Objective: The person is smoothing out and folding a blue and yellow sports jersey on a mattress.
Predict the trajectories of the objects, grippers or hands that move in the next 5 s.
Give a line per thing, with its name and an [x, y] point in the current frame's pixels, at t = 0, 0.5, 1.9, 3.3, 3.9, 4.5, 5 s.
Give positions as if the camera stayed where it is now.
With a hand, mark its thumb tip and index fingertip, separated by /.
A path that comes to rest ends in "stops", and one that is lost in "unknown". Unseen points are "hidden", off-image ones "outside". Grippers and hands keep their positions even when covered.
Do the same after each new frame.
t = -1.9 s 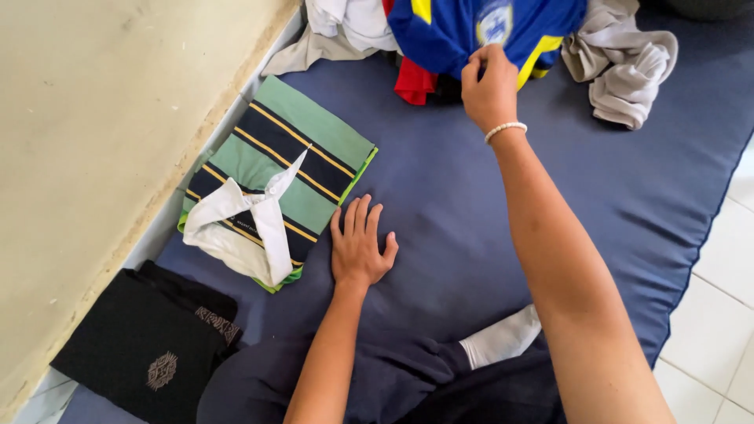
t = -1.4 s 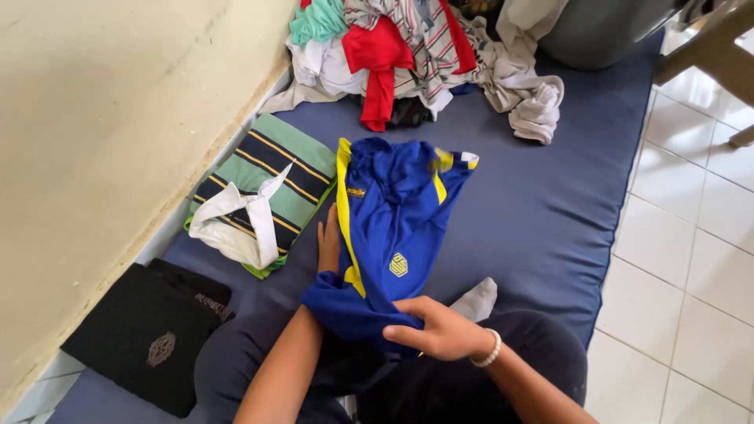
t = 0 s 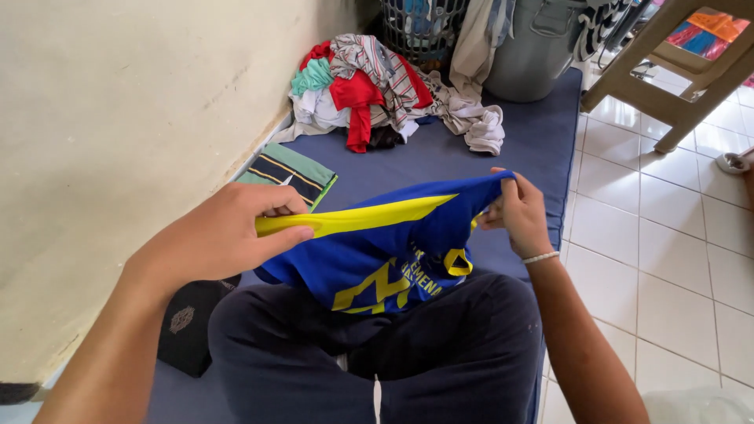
blue and yellow sports jersey: [375, 250] [383, 263] [387, 251] [394, 241] [376, 213] [402, 235] [368, 194]
left hand: [304, 231]/[304, 234] [357, 246]/[348, 253] [305, 257]/[293, 254] [258, 233]/[255, 238] [125, 213]/[109, 208] [243, 208]/[231, 208] [339, 183]/[332, 152]
right hand: [506, 176]/[492, 171] [466, 217]/[418, 227] [534, 189]/[526, 179] [566, 164]/[559, 167] [735, 190]/[700, 119] [628, 219]/[640, 192] [434, 181]/[431, 176]

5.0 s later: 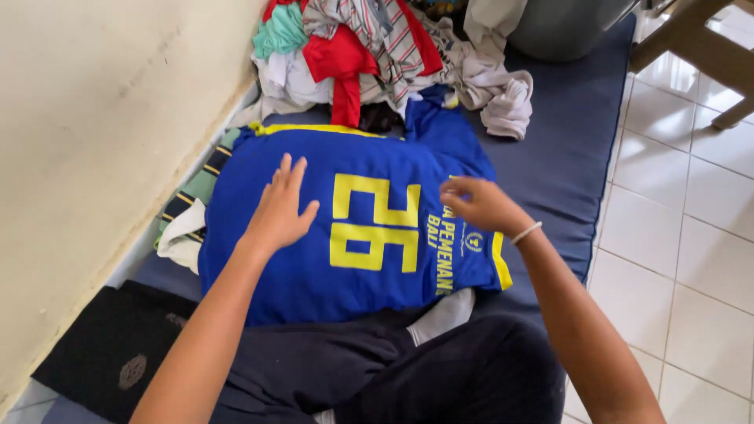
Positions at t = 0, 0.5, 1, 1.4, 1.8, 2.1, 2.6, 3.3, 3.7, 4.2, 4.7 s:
blue and yellow sports jersey: [353, 218] [356, 221] [353, 221] [350, 219] [350, 224] [347, 227] [348, 226] [347, 225] [349, 220] [346, 222] [398, 374]
left hand: [314, 205]/[302, 160] [234, 280]/[202, 263] [234, 308]/[201, 297] [233, 306]/[205, 298] [234, 302]/[204, 294] [223, 297]/[213, 292] [212, 286]/[206, 284] [206, 293]/[182, 286] [205, 296]/[197, 298] [130, 219]/[143, 224] outside
right hand: [440, 200]/[437, 190] [460, 275]/[481, 273] [472, 262]/[474, 250] [465, 276]/[480, 263] [461, 233]/[459, 244] [474, 217]/[465, 231] [441, 275]/[446, 259] [441, 289]/[464, 254] [442, 260]/[448, 262] [570, 213]/[557, 228] outside

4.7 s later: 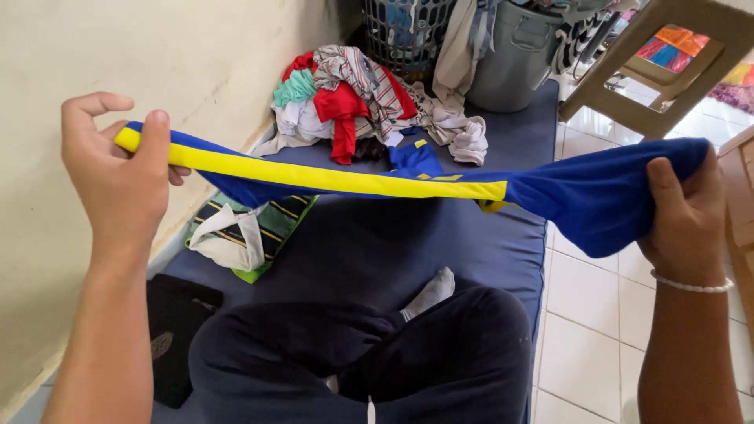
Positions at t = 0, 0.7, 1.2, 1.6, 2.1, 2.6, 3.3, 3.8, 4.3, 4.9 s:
blue and yellow sports jersey: [395, 186] [426, 264] [421, 248] [420, 255] [415, 250] [407, 245] [401, 267] [382, 136] [376, 60] [356, 210]
left hand: [158, 112]/[126, 110] [189, 145]/[205, 179] [200, 152]/[211, 184] [229, 207]/[241, 198] [226, 199]/[223, 193] [208, 177]/[210, 182] [167, 224]/[183, 233] [230, 58]/[236, 73] [146, 36]/[136, 19] [247, 277]/[239, 293]
right hand: [657, 158]/[672, 160] outside [736, 152]/[737, 152] [674, 205]/[704, 158] [723, 168]/[702, 185] [642, 185]/[692, 152] [659, 260]/[642, 283] [638, 16]/[642, 15] [624, 77]/[612, 87] [460, 270]/[466, 274]

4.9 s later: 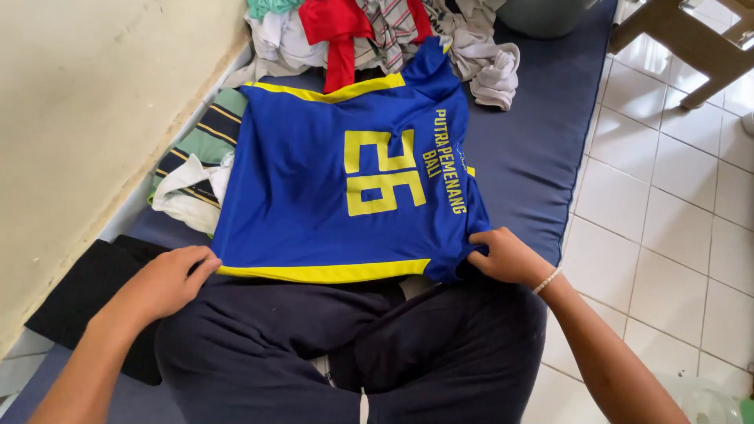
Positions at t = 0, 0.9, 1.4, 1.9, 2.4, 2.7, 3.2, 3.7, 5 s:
blue and yellow sports jersey: [351, 179] [340, 190] [341, 188] [344, 189] [345, 188] [345, 188] [350, 161] stops
left hand: [217, 262]/[210, 281] [221, 275]/[207, 298] [220, 271]/[222, 292] [218, 269]/[224, 283] [213, 267]/[221, 272] [217, 267]/[224, 271] [180, 178]/[183, 198] [232, 205]/[209, 201] [222, 208]/[207, 207]
right hand: [473, 254]/[479, 258] [472, 197]/[479, 205] [470, 194]/[472, 199] [500, 214]/[500, 229] [449, 264]/[450, 268] [444, 267]/[449, 249] [455, 173]/[461, 172] [478, 216]/[488, 220] [494, 215]/[492, 219]

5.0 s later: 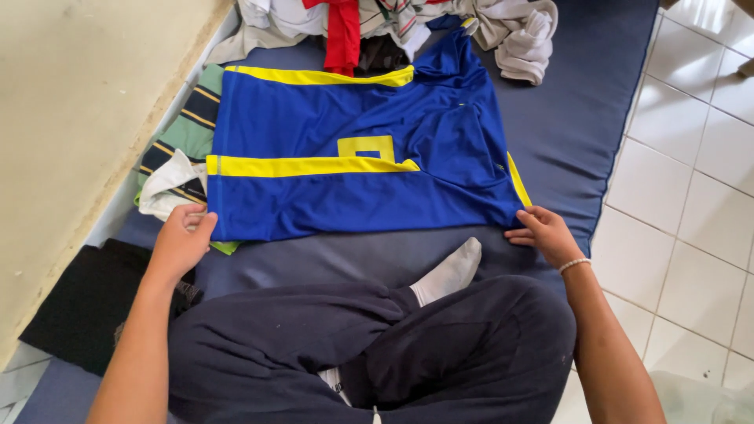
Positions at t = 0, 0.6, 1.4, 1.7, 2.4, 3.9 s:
left hand: [215, 214]/[200, 210] [222, 163]/[213, 156] [226, 203]/[206, 198] [224, 194]/[218, 190] [215, 211]/[200, 175] [215, 261]/[227, 239]
right hand: [519, 212]/[516, 215] [515, 212]/[515, 214] [515, 214]/[515, 216] [521, 214]/[520, 214] [538, 205]/[537, 202] [545, 214]/[545, 207]

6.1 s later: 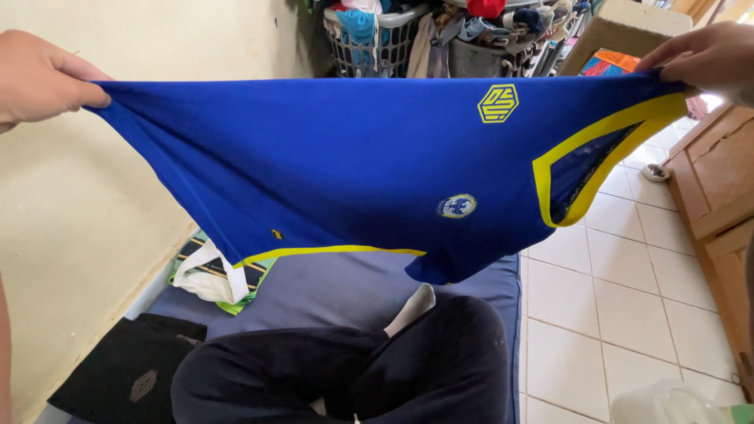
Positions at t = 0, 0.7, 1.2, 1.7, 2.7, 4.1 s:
blue and yellow sports jersey: [383, 165] [450, 209] [476, 210] [444, 213] [395, 189] [342, 172]
left hand: [103, 94]/[111, 83] [232, 194]/[256, 179] [258, 259]/[275, 263] [227, 239]/[248, 233] [160, 161]/[174, 154] [47, 58]/[70, 51]
right hand: [655, 76]/[643, 75] [685, 44]/[666, 41] unknown

